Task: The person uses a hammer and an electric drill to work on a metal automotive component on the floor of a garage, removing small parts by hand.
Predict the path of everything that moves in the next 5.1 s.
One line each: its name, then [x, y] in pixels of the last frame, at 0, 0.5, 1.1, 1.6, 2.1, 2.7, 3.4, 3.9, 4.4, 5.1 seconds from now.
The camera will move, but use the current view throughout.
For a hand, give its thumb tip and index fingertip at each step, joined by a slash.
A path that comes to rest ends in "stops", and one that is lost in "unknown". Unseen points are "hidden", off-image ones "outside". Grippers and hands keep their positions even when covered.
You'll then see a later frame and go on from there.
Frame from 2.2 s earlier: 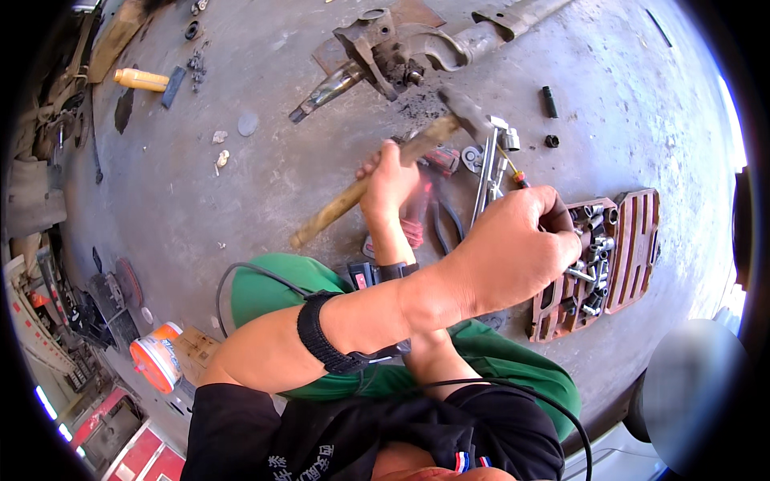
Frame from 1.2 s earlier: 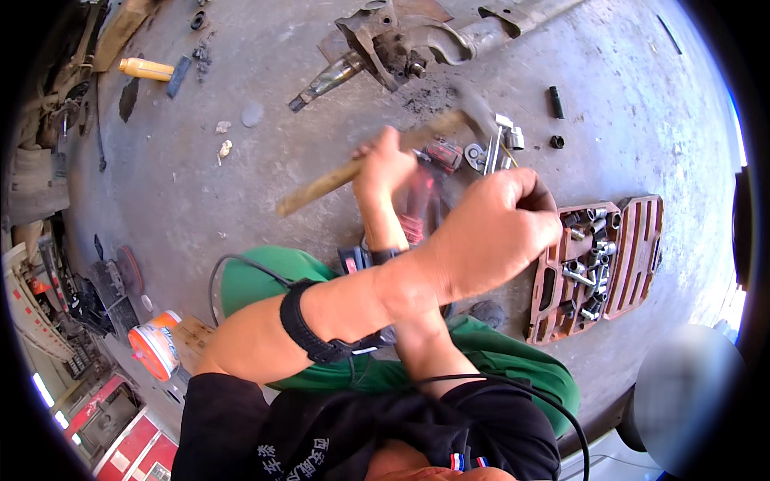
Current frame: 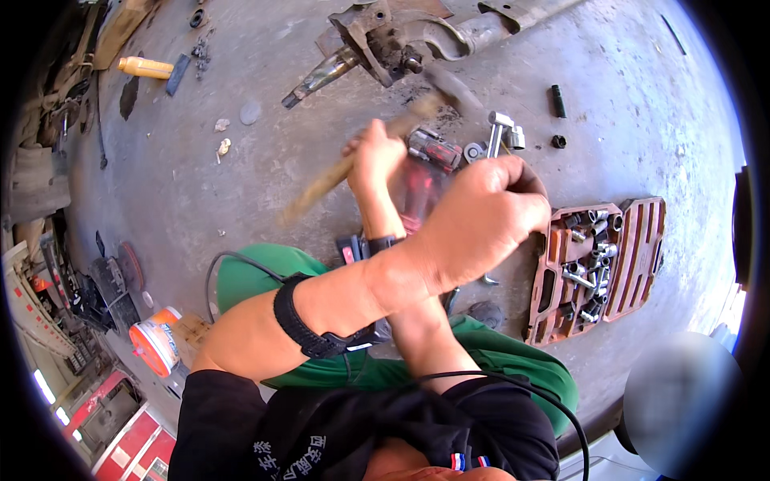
wooden-handled hammer: [379, 144] [386, 142] [528, 127] [558, 155] [571, 149] stops
metal axle beam with steering knuckle: [451, 40] [451, 40] [451, 40] [451, 40] [451, 40] [447, 29] [468, 36] [468, 19] [468, 23] outside
left hand: [543, 209]/[542, 214] [546, 209]/[546, 211] [558, 210]/[559, 208] [557, 190]/[555, 194] [560, 116]/[560, 125] [453, 76]/[445, 75] [454, 149]/[451, 159] outside outside/[265, 5] outside/[240, 2]
right hand: [377, 120]/[374, 129] [371, 129]/[370, 136] [534, 92]/[540, 102] [567, 131]/[563, 137] [523, 69]/[521, 77] [473, 47]/[467, 59] [470, 27]/[477, 39] [378, 30]/[429, 10] [369, 34]/[431, 17] [399, 32]/[455, 14]

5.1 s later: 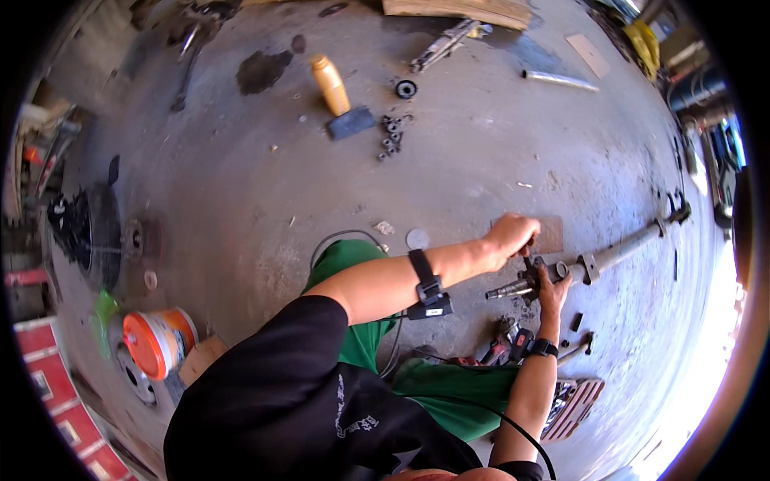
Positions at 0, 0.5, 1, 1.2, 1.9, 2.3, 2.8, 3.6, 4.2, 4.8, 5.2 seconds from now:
metal axle beam with steering knuckle: [577, 272] [596, 264] [608, 257] [611, 260] [551, 257] [543, 242] [544, 247] [547, 264] [540, 259] [544, 260] [547, 275]
left hand: [536, 230]/[534, 240] [550, 219]/[553, 229] [566, 210]/[572, 212] [566, 206]/[572, 209] [516, 216]/[513, 225] [531, 230]/[514, 225] [534, 260]/[515, 245] [543, 285]/[531, 271] [532, 276]/[520, 261] [535, 273]/[525, 262] [542, 301]/[530, 280]
right hand: [541, 266]/[568, 266] [548, 263]/[569, 263] [554, 265]/[570, 264] [552, 268]/[565, 264] [515, 246]/[540, 248] [515, 235]/[537, 238] [543, 289]/[555, 286] [487, 308]/[484, 303] [526, 291]/[518, 275] [523, 287]/[505, 280] [527, 308]/[513, 308]

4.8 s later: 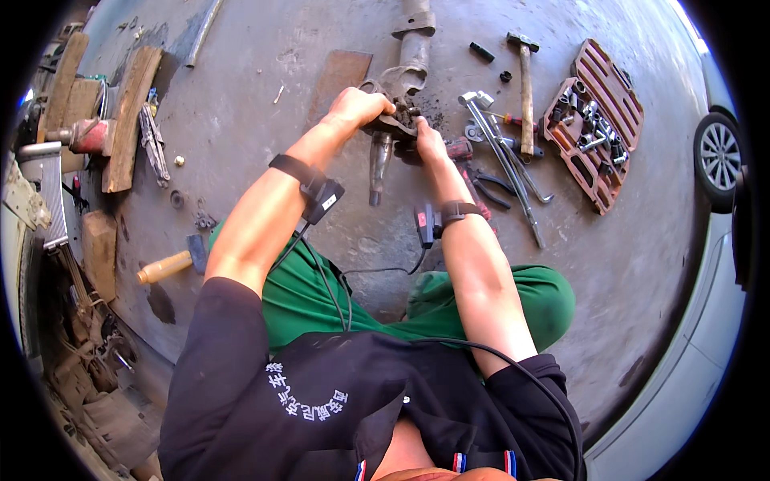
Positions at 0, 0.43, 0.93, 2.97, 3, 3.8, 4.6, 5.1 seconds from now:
metal axle beam with steering knuckle: [409, 72] [417, 75] [415, 75] [361, 81] [359, 82] [354, 82] [352, 85] [359, 71]
left hand: [382, 108]/[367, 115] [418, 112]/[391, 115] [388, 64]/[386, 82] [317, 111]/[312, 110] [317, 112]/[311, 110] [299, 103]/[300, 100] [300, 113]/[301, 110] [312, 118]/[308, 114]
right hand: [414, 117]/[401, 134] [442, 121]/[439, 135] [471, 131]/[482, 144] [429, 157]/[436, 154] [429, 157]/[436, 154] [406, 188]/[405, 186] [504, 145]/[513, 137] [379, 121]/[401, 128]

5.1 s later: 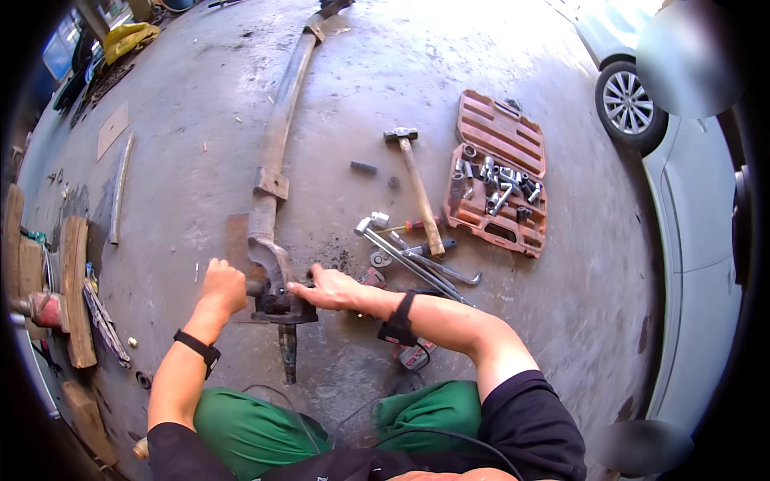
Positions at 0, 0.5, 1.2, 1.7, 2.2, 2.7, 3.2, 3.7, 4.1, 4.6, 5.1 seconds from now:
metal axle beam with steering knuckle: [263, 234] [265, 237] [262, 237] [287, 227] [301, 220] [301, 224] [296, 225] [292, 228] [296, 229] [297, 232] [300, 235]
left hand: [237, 291]/[233, 287] [252, 283]/[247, 279] [236, 286]/[233, 282] [270, 289]/[267, 285] [289, 287]/[286, 282] [284, 288]/[283, 282] [278, 293]/[280, 275] [290, 273]/[292, 280] [298, 274]/[316, 282] [285, 265]/[309, 268] [328, 299]/[313, 275]
right hand: [294, 285]/[319, 278] [292, 291]/[323, 287] [259, 288]/[289, 281] [281, 282]/[305, 264] [305, 270]/[324, 257] [308, 271]/[326, 254] [298, 273]/[314, 254] [300, 272]/[317, 256] [300, 268]/[320, 254] [297, 269]/[320, 256] [293, 271]/[318, 259]

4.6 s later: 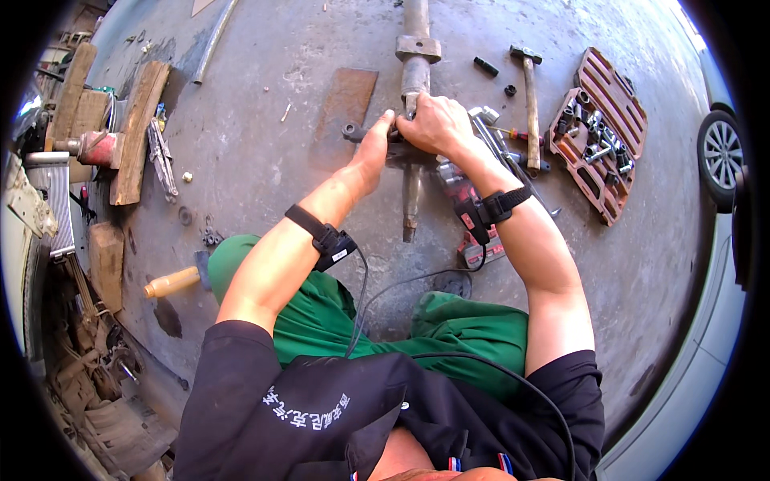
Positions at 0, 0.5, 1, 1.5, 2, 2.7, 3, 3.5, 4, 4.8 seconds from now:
metal axle beam with steering knuckle: [415, 87] [420, 87] [415, 86] [418, 94] [419, 102] [419, 105] stops
short black socket: [510, 90] [510, 90] [510, 90] [510, 90] [510, 90] [510, 90] [513, 91] [483, 105] [451, 138] [441, 140]
left hand: [392, 113]/[412, 126] [434, 147]/[417, 131] [429, 152]/[410, 130] [393, 133]/[389, 134] [392, 135]/[386, 141] [378, 137]/[377, 143] [379, 141]/[375, 142] [378, 142]/[373, 142] [387, 135]/[388, 144] [389, 134]/[387, 143]
right hand: [405, 118]/[429, 117] [400, 119]/[426, 119] [390, 117]/[424, 121] [396, 110]/[400, 118] [530, 134]/[552, 134] [507, 124]/[514, 112] [509, 97]/[516, 84] [493, 112]/[481, 101] [445, 150]/[444, 133] [434, 141]/[440, 140]

